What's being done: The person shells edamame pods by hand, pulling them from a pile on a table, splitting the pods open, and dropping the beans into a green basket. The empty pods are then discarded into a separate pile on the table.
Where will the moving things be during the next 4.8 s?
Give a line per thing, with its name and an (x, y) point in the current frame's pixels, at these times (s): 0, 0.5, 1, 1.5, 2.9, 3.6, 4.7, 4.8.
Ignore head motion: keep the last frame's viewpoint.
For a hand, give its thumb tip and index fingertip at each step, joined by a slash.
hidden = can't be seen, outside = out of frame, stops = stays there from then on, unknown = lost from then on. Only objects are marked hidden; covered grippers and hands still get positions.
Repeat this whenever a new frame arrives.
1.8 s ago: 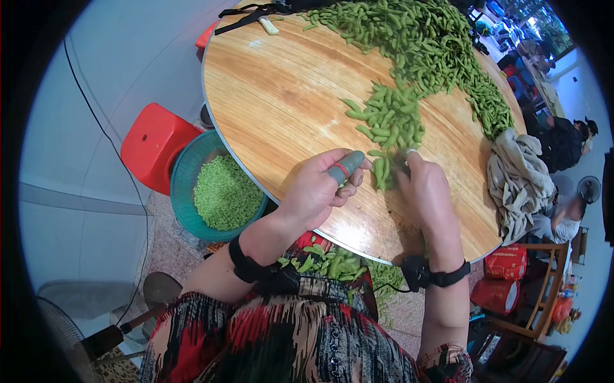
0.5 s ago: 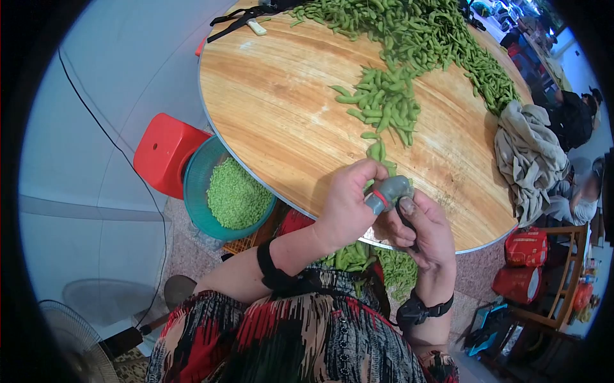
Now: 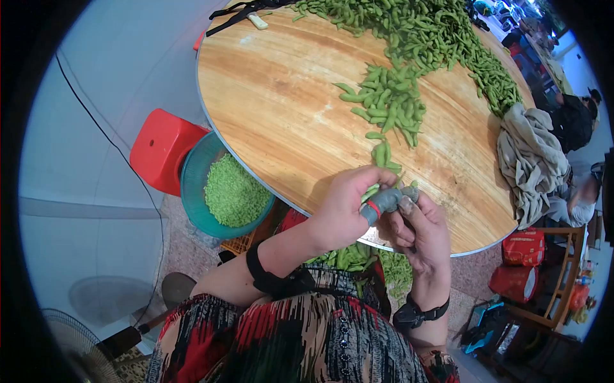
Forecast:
green edamame pod: (403, 188) (379, 229) hidden hidden hidden hidden hidden hidden
green edamame pod: (392, 167) (390, 159) (408, 163) (410, 177) hidden hidden hidden hidden
green edamame pod: hidden hidden hidden hidden (396, 168) (409, 180) (401, 197) (400, 199)
handful of shelled green beans: (369, 192) (373, 190) (377, 187) (381, 184) (377, 177) hidden (378, 196) (379, 198)
left hand: (390, 201)/(394, 191) (383, 208)/(392, 191) (391, 188)/(411, 170) (396, 157)/(407, 165) (406, 179)/(405, 176) (401, 196)/(414, 169) (404, 208)/(421, 178) (401, 210)/(416, 183)
right hand: (408, 202)/(398, 203) (400, 174)/(408, 164) (415, 182)/(416, 174) (408, 189)/(409, 180) (404, 195)/(393, 197) (412, 186)/(409, 181) (413, 190)/(412, 178) (408, 192)/(412, 178)

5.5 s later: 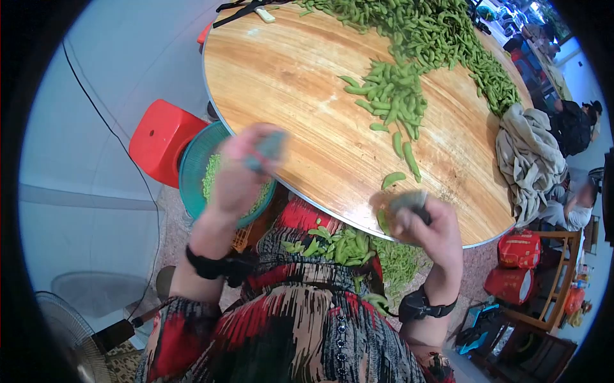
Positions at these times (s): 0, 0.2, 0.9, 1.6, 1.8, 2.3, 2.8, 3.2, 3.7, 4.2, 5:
curved green edamame pod: (393, 179) (390, 177) (391, 172) (400, 184) (403, 182) (388, 209) hidden hidden hidden hidden hidden
long green edamame pod: (412, 161) (412, 161) (412, 161) (412, 161) (412, 161) (412, 161) (412, 161) (406, 179) (399, 191) (405, 205) hidden
left hand: (271, 144)/(281, 131) (203, 169)/(202, 156) (400, 177)/(396, 172) (405, 196)/(408, 181) (397, 193)/(409, 167) (389, 199)/(410, 180) (369, 161)/(370, 151) (401, 202)/(416, 172) (403, 171)/(406, 173) (405, 174)/(412, 188) (396, 156)/(404, 143)
right hand: (402, 216)/(396, 207) (403, 183)/(407, 173) (411, 194)/(395, 199) (407, 196)/(400, 198) (402, 200)/(395, 197) (408, 186)/(411, 171) (410, 197)/(411, 182) (415, 179)/(409, 181) (419, 196)/(401, 205) (412, 205)/(399, 207) (397, 163)/(402, 162)

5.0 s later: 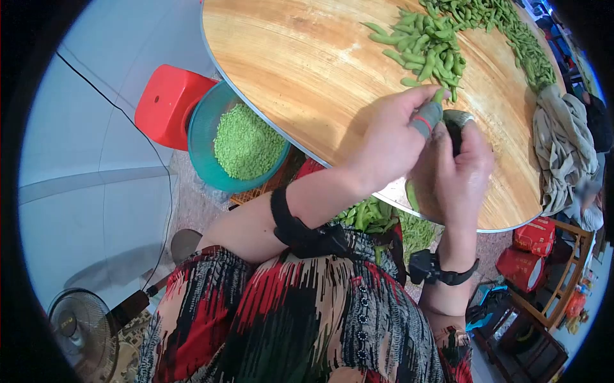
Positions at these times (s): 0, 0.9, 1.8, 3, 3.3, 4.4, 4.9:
green edamame pod: (438, 95) (438, 95) (438, 95) (438, 95) (438, 95) (435, 108) (431, 134)
green edamame pod: hidden hidden (448, 140) (446, 135) (431, 193) hidden hidden
handful of shelled green beans: hidden hidden hidden (405, 131) (418, 146) (383, 100) (379, 102)
left hand: (435, 121)/(444, 105) (436, 166)/(479, 134) (441, 144)/(456, 115) (422, 119)/(433, 116) (449, 163)/(459, 150) (407, 108)/(414, 94) (424, 130)/(431, 128)
right hand: (436, 129)/(441, 128) (461, 129)/(455, 127) (468, 129)/(469, 126) (468, 153)/(475, 134) (463, 154)/(470, 137) (438, 122)/(450, 120) (458, 146)/(437, 155)

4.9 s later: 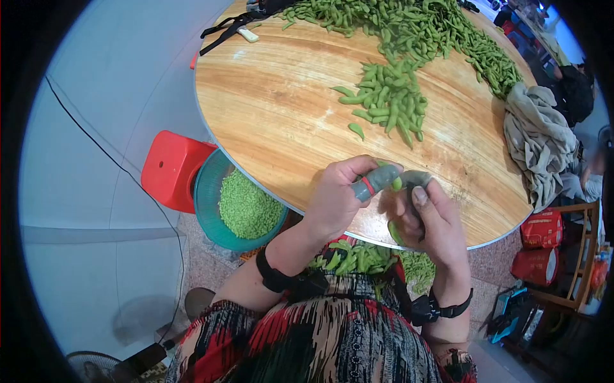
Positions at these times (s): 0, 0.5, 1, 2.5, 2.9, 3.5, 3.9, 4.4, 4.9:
green edamame pod: (395, 181) (402, 202) (363, 159) hidden hidden hidden hidden hidden hidden
short green edamame pod: (356, 130) (356, 130) (356, 130) (356, 130) (356, 130) (356, 130) (356, 130) (356, 130) (378, 203)
curved green edamame pod: hidden hidden hidden (370, 147) (370, 147) (370, 147) (370, 147) (366, 147) (368, 172)
handful of shelled green beans: (348, 164) (345, 167) (342, 169) (380, 187) (376, 189) (384, 193) (384, 207) hidden hidden
left hand: (388, 179)/(396, 175) (399, 194)/(400, 196) (363, 172)/(362, 155) (399, 193)/(407, 183) (402, 186)/(405, 186) (408, 207)/(407, 192) (386, 214)/(400, 182) (183, 176)/(190, 163) (364, 207)/(378, 187)
right hand: (418, 185)/(404, 197) (414, 203)/(404, 212) (385, 167)/(381, 184) (418, 196)/(413, 199) (426, 205)/(414, 217) (418, 208)/(411, 211) (400, 197)/(402, 180) (389, 168)/(385, 149) (380, 203)/(379, 196)

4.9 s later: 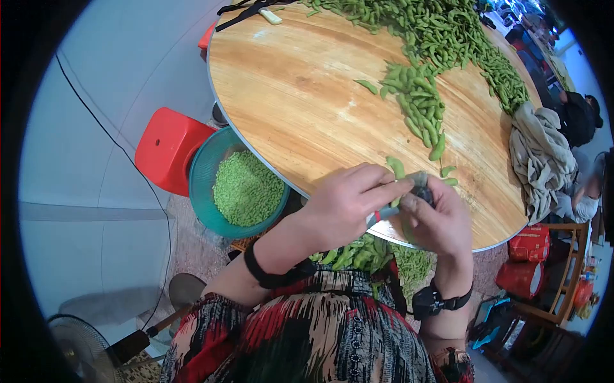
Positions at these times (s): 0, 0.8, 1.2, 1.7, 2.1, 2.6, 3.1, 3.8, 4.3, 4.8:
short green edamame pod: (396, 199) (423, 214) hidden hidden hidden hidden hidden hidden hidden hidden
curved green edamame pod: (395, 168) (432, 190) (448, 200) (443, 178) (433, 221) (412, 281) hidden hidden hidden hidden
green edamame pod: (453, 184) (453, 184) (453, 184) (453, 184) (453, 184) (453, 184) (442, 201) (435, 202) (432, 177) (433, 190)
left hand: (387, 202)/(405, 183) (438, 201)/(435, 197) (464, 195)/(461, 195) (441, 168)/(446, 160) (425, 172)/(437, 164) (410, 154)/(419, 145) (449, 188)/(451, 188) (446, 181)/(444, 197) (436, 190)/(438, 174) (436, 214)/(458, 195)
right hand: (403, 200)/(401, 193) (444, 211)/(429, 207) (449, 203)/(438, 199) (450, 186)/(444, 192) (433, 183)/(438, 183) (447, 235)/(441, 230) (452, 197)/(437, 206) (445, 201)/(434, 205) (442, 193)/(435, 200) (460, 193)/(455, 196)

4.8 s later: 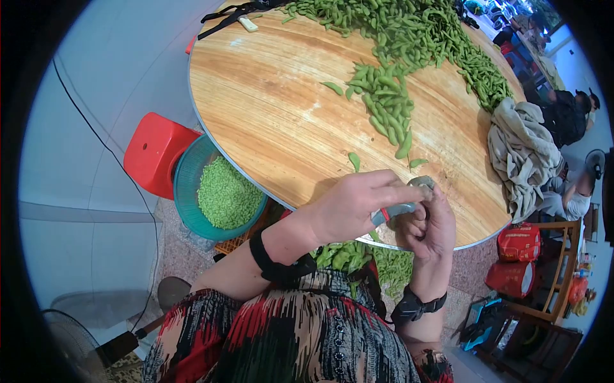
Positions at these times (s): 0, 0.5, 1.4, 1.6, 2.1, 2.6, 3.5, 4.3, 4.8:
green edamame pod: (396, 187) (397, 200) hidden hidden hidden hidden hidden hidden hidden
small green edamame pod: (417, 163) (417, 163) (393, 187) (397, 186) (398, 185) hidden hidden hidden hidden
long green edamame pod: (405, 146) (405, 146) (405, 146) (405, 146) (405, 146) (398, 152) (396, 188) (383, 162) hidden
handful of shelled green beans: (373, 173) (371, 171) (364, 170) (368, 175) (372, 181) (371, 182) (370, 184) (381, 189) (388, 193)
left hand: (396, 210)/(418, 190) (383, 188)/(385, 180) (391, 175)/(389, 175) (395, 179)/(393, 178) (390, 192)/(395, 183) (366, 183)/(383, 177) (400, 182)/(392, 188) (377, 160)/(391, 147) (402, 203)/(406, 162)
right hand: (423, 188)/(419, 191) (416, 193)/(411, 195) (409, 194)/(397, 211) (408, 191)/(395, 201) (407, 189)/(400, 191) (397, 160)/(409, 160) (405, 197)/(390, 204) (412, 132)/(417, 133) (409, 190)/(412, 174)

